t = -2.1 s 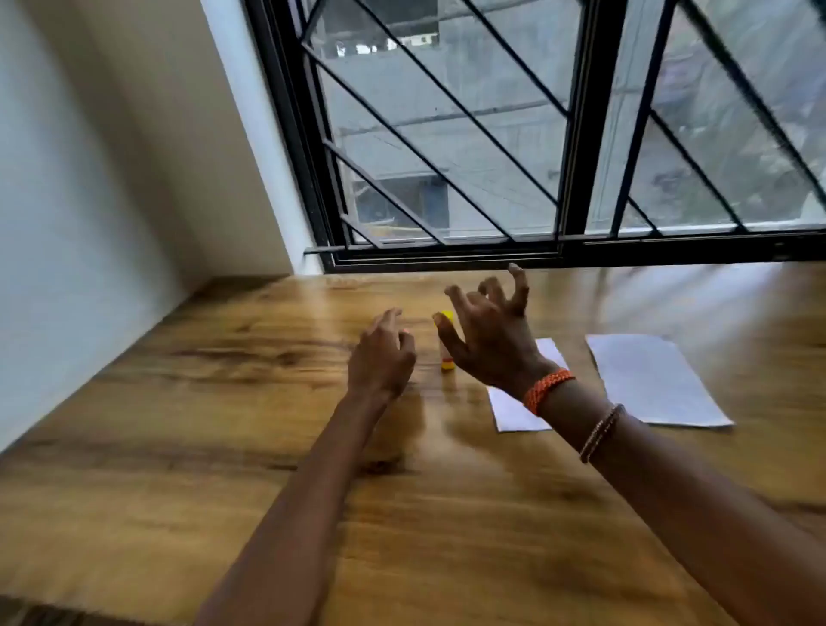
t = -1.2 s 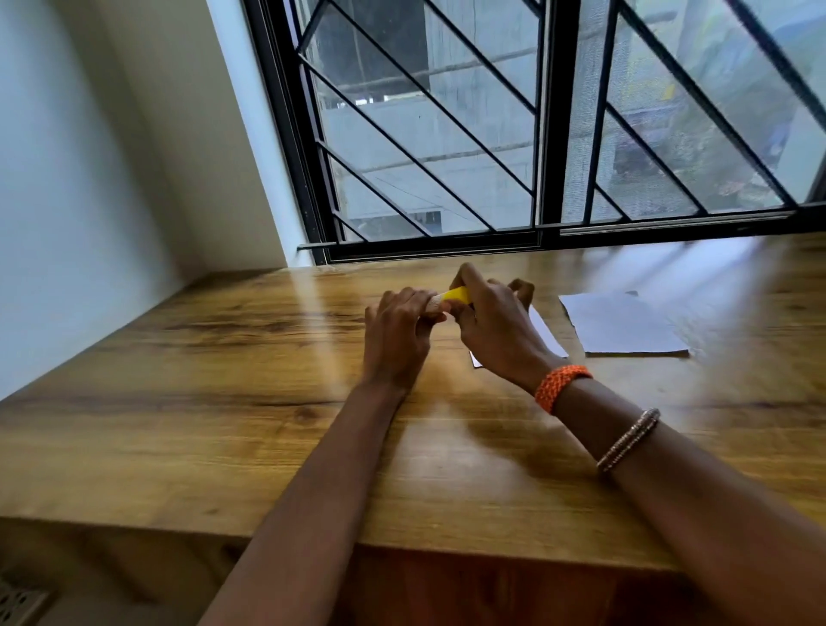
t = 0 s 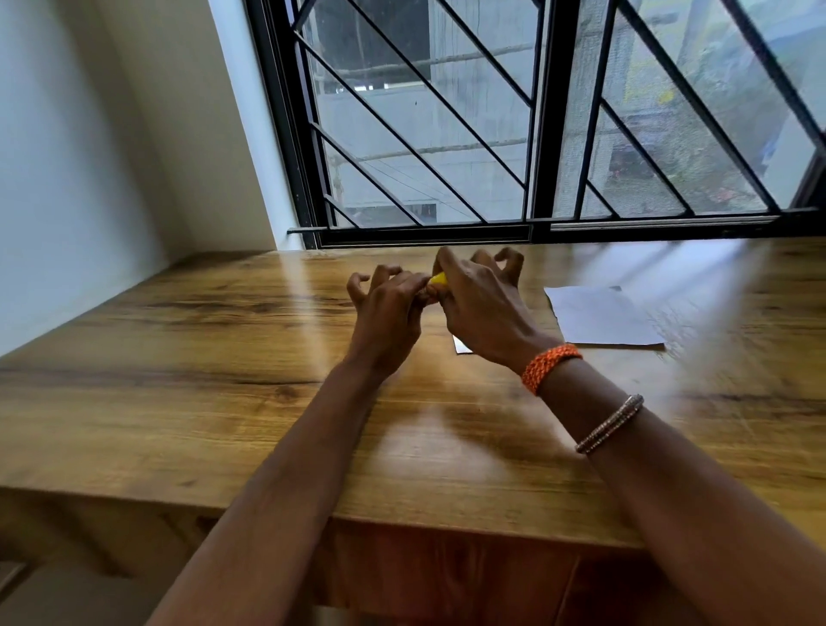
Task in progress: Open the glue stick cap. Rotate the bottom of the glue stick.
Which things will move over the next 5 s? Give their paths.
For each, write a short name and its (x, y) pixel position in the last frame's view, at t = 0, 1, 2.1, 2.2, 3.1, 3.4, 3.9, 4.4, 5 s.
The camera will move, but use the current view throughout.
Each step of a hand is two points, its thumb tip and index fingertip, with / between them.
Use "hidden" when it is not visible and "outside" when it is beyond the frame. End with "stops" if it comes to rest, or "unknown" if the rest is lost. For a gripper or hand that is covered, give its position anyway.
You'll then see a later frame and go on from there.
glue stick with yellow base: (426, 287) (372, 269) (344, 275) (346, 274) (398, 253) (472, 243) (456, 255) (455, 253) (381, 345)
yellow glue stick cap: (439, 280) (445, 252) (368, 315) (365, 320) (371, 326) stops
left hand: (422, 289)/(430, 274) (353, 281)/(371, 255) (339, 273)/(337, 265) (343, 266)/(340, 262) (401, 237)/(396, 251) (469, 236)/(474, 248) (450, 246)/(453, 261) (449, 249)/(455, 261) (454, 299)/(462, 290)
right hand: (437, 284)/(437, 269) (434, 256)/(443, 243) (367, 320)/(359, 267) (368, 324)/(351, 274) (413, 277)/(419, 251) (500, 258)/(495, 241) (473, 270)/(473, 249) (477, 262)/(482, 252) (452, 286)/(447, 264)

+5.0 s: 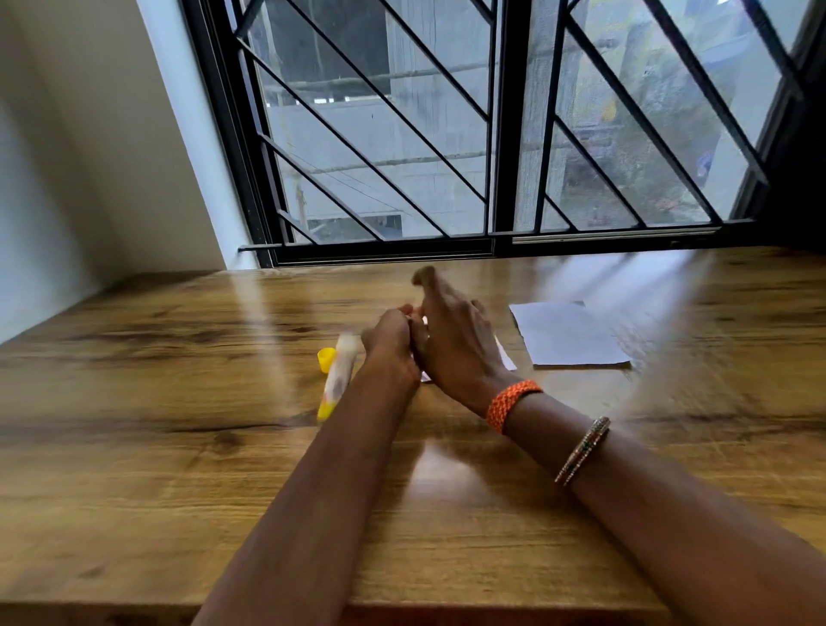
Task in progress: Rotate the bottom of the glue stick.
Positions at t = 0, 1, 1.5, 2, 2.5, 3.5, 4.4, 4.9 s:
glue stick with yellow base: (338, 377) (337, 356) (419, 275) (416, 271) (419, 268) (414, 266) (424, 254) (423, 255)
left hand: (417, 321)/(426, 311) (351, 353)/(340, 351) (422, 260)/(427, 269) (414, 257)/(417, 271) (418, 270)/(416, 264) (419, 250)/(403, 270) (432, 250)/(441, 244) (419, 259)/(413, 246)
right hand: (414, 309)/(408, 285) (393, 304)/(394, 296) (433, 288)/(433, 270) (431, 291)/(440, 274) (439, 284)/(451, 281) (429, 282)/(457, 259) (445, 261)/(443, 263) (448, 266)/(447, 277)

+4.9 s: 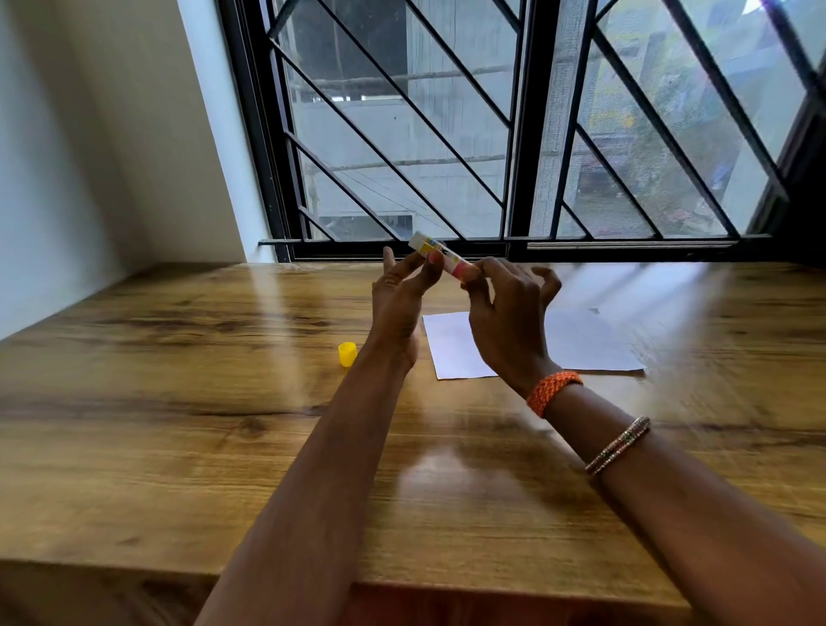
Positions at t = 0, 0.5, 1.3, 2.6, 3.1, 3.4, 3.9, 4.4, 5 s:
left hand: (441, 262)/(435, 249) (446, 260)/(452, 256) (438, 257)/(451, 249) (433, 256)/(440, 268) (436, 262)/(441, 260) (436, 258)/(433, 268) (421, 252)/(434, 246) (426, 257)/(431, 260) (434, 256)/(447, 255)
right hand: (470, 270)/(468, 281) (449, 282)/(465, 253) (455, 276)/(468, 268) (451, 295)/(446, 281) (446, 286)/(462, 275) (450, 293)/(455, 267) (447, 261)/(452, 263) (442, 287)/(458, 276) (453, 270)/(463, 270)

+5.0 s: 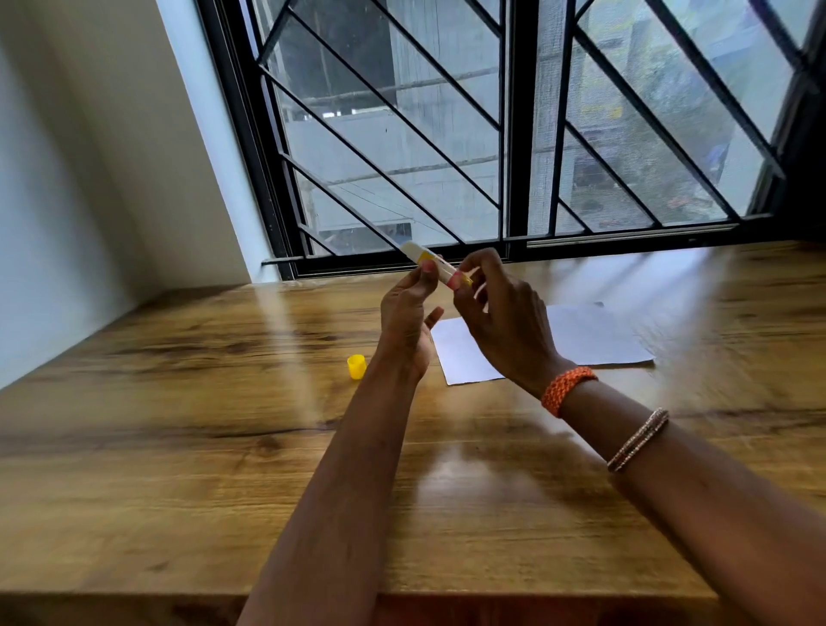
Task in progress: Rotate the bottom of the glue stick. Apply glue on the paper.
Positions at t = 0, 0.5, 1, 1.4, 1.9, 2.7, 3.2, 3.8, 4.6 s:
glue stick with yellow base: (438, 266) (433, 266) (437, 262) (437, 270) (435, 275) (442, 282) (431, 275) (512, 273) (510, 288)
white paper sheet: (469, 351) (469, 351) (469, 351) (469, 351) (469, 351) (469, 351) (469, 351) (469, 351) (467, 373)
left hand: (434, 264)/(447, 261) (428, 258)/(432, 264) (431, 264)/(449, 262) (440, 262)/(444, 269) (440, 263)/(436, 278) (449, 270)/(443, 280) (438, 268)/(431, 279) (461, 302)/(449, 297) (469, 379)/(461, 344)
right hand: (455, 275)/(465, 275) (449, 292)/(467, 275) (452, 274)/(453, 311) (459, 270)/(457, 279) (451, 295)/(462, 286) (477, 275)/(454, 307) (443, 296)/(452, 298) (507, 267)/(502, 273) (499, 276)/(504, 288)

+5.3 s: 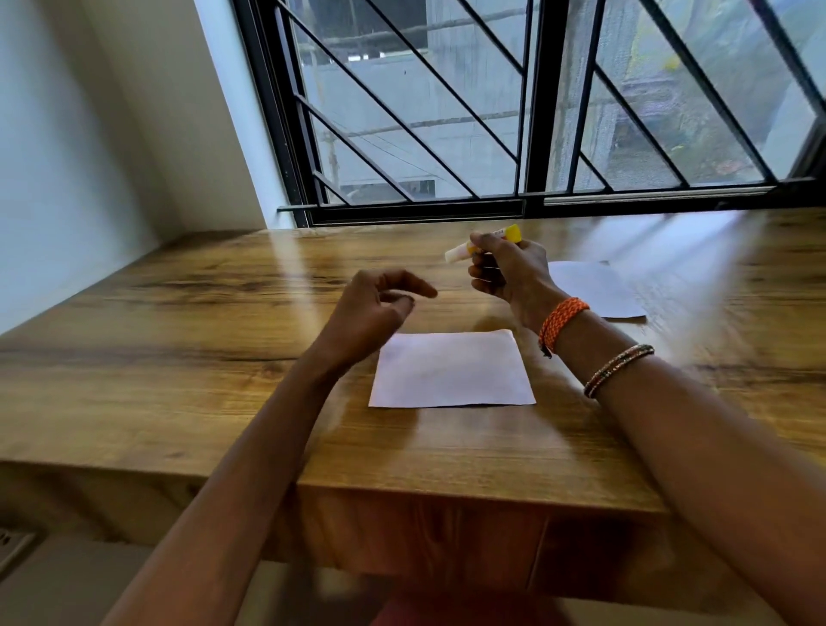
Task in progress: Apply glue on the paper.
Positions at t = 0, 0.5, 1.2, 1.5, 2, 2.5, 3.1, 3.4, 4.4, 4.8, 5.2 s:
glue stick with yellow base: (485, 243) (444, 275) (430, 298) (431, 298) (430, 298) (465, 300) (510, 302) (532, 305) (561, 305) stops
left hand: (413, 300)/(441, 291) (446, 369)/(435, 328) (423, 363)/(433, 328) (423, 363)/(431, 329) (424, 366)/(431, 330) (423, 365)/(431, 329) (422, 364)/(431, 330) (423, 364)/(429, 329) (414, 345)/(440, 316) (489, 354)/(501, 329) (490, 355)/(507, 323)
right hand: (473, 234)/(474, 246) (421, 279)/(427, 281) (406, 311)/(418, 305) (406, 310)/(426, 307) (406, 311)/(425, 307) (443, 315)/(455, 312) (490, 316)/(502, 314) (512, 318)/(522, 315) (536, 320)/(548, 317) (526, 318)/(542, 313) (527, 323)/(542, 320)

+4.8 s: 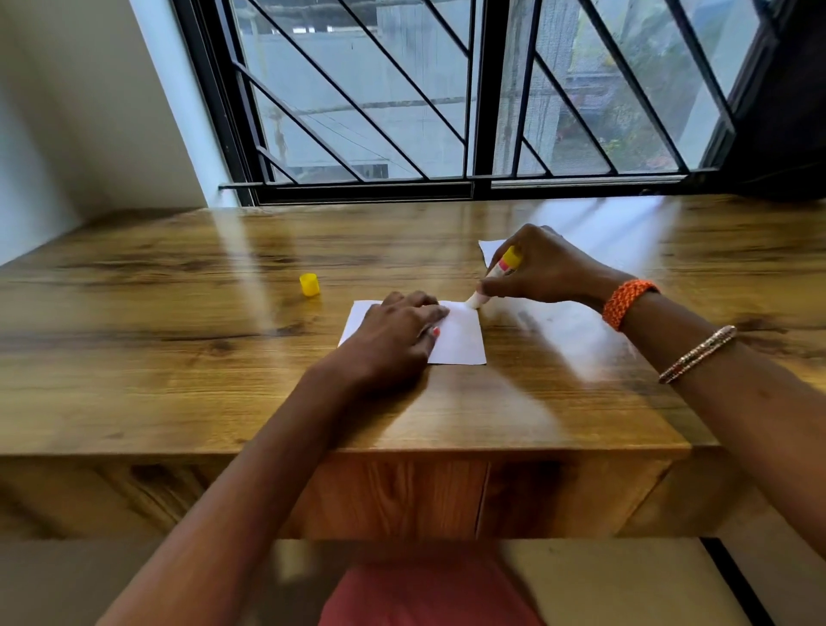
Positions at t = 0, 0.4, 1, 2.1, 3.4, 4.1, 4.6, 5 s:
glue stick with yellow base: (496, 275) (498, 278) (497, 285) (506, 266) (460, 272) (484, 307) (479, 326) (491, 283)
white paper sheet: (419, 332) (419, 332) (419, 332) (426, 329) (421, 348) (421, 348) (421, 348) (412, 346)
left hand: (439, 324)/(450, 302) (439, 325)/(456, 296) (442, 325)/(456, 300) (406, 329)/(418, 316) (434, 336)/(435, 307) (433, 336)/(435, 307) (432, 333)/(433, 306) (415, 327)/(393, 314)
right hand: (473, 290)/(487, 285) (473, 294)/(487, 291) (473, 302)/(487, 301) (487, 276)/(490, 271) (440, 282)/(465, 288) (460, 312)/(479, 326) (452, 329)/(466, 339) (469, 290)/(478, 298)

